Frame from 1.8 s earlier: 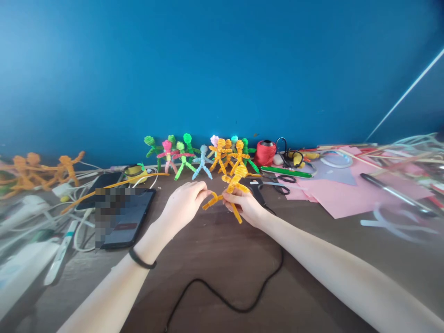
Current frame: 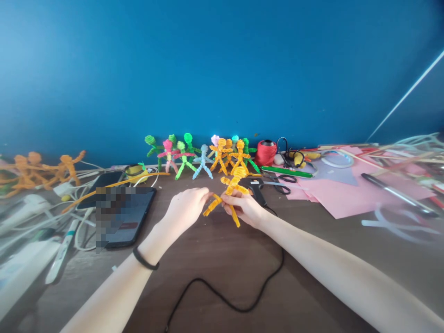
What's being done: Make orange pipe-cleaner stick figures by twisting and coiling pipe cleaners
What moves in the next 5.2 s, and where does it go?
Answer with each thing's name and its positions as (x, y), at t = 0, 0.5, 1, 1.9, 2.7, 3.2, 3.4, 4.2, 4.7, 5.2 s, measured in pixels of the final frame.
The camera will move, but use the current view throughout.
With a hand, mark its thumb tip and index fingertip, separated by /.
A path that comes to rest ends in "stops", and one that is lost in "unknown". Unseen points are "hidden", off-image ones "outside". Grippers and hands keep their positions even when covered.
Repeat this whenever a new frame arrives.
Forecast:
left hand: (210, 195)/(205, 206) (209, 191)/(209, 201) (209, 191)/(213, 197) (213, 197)/(213, 206) (222, 208)/(224, 213) (221, 211)/(219, 224) (221, 202)/(219, 214) (208, 187)/(208, 195) (215, 196)/(212, 206) (229, 205)/(226, 219)
right hand: (222, 197)/(224, 202) (225, 192)/(227, 199) (225, 190)/(229, 197) (225, 192)/(229, 200) (228, 186)/(229, 193) (224, 191)/(230, 198) (223, 192)/(230, 201) (220, 197)/(223, 207) (223, 192)/(225, 201) (228, 186)/(230, 194)

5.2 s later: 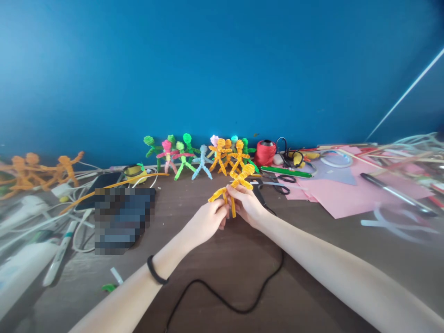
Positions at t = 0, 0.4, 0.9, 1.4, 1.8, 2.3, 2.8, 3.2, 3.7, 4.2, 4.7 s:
orange pipe-cleaner stick figure: (234, 185) (231, 186) (227, 189) (227, 189) (225, 191) (222, 194) (224, 190) stops
left hand: (228, 205)/(226, 219) (228, 210)/(225, 225) (217, 199)/(213, 213) (213, 190)/(211, 203) (211, 190)/(205, 203) (216, 196)/(215, 207) (215, 195)/(220, 200) (216, 202)/(221, 202) (214, 200)/(215, 210) (216, 203)/(219, 210) (213, 201)/(216, 207)
right hand: (227, 186)/(229, 195) (222, 192)/(227, 201) (218, 199)/(225, 208) (219, 197)/(221, 208) (218, 199)/(221, 209) (217, 203)/(219, 214) (218, 198)/(219, 208) (219, 197)/(222, 208) (217, 198)/(223, 207) (220, 194)/(222, 203) (219, 195)/(223, 194)

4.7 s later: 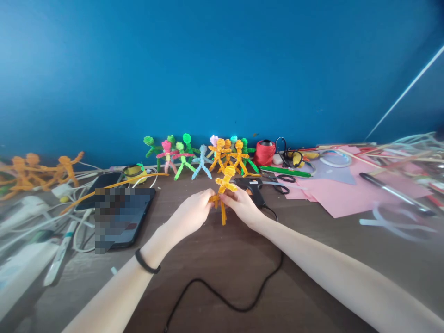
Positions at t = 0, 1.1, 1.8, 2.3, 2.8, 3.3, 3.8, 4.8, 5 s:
left hand: (213, 201)/(216, 206) (211, 200)/(216, 202) (214, 205)/(218, 209) (220, 206)/(217, 209) (221, 202)/(218, 211) (217, 195)/(216, 205) (216, 197)/(218, 201) (214, 205)/(214, 209) (217, 204)/(221, 208)

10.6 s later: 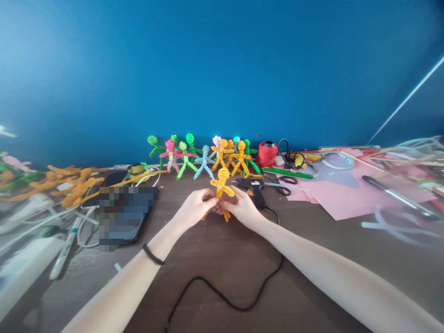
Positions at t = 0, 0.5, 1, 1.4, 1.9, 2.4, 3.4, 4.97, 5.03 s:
orange pipe-cleaner stick figure: (221, 190) (220, 190) (221, 190) (220, 189) (216, 188) (213, 189) (210, 188) (199, 186) (199, 186)
left hand: (220, 199)/(221, 204) (219, 197)/(217, 205) (217, 196)/(216, 207) (220, 199)/(220, 203) (217, 196)/(216, 200) (215, 195)/(211, 205) (210, 193)/(208, 203) (206, 189)/(206, 193) (206, 189)/(206, 195)
right hand: (217, 204)/(221, 197) (218, 202)/(220, 197) (217, 202)/(219, 196) (218, 200)/(218, 197) (220, 204)/(215, 206) (219, 203)/(213, 206) (215, 202)/(209, 200) (119, 192)/(116, 195) (118, 194)/(115, 196)

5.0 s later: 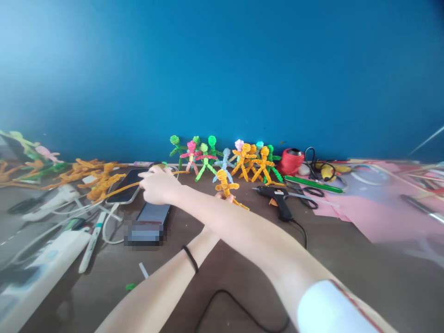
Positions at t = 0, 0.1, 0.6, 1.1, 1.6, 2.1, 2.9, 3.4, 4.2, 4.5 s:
orange pipe-cleaner stick figure: (226, 191) (226, 190) (227, 190) (209, 183) (193, 176) (192, 178) (227, 188) (242, 195) stops
long orange pipe cleaner: (139, 183) (139, 183) (145, 182) (172, 161) (286, 198) (291, 222) (312, 238) (300, 230) stops
right hand: (148, 191)/(144, 193) (145, 193)/(142, 194) (150, 191)/(147, 190) (198, 173)/(180, 175) (298, 205)/(287, 208) (303, 224)/(295, 229) (246, 204)/(245, 208) (250, 203)/(247, 207) (251, 202)/(248, 203) (251, 201)/(249, 203)

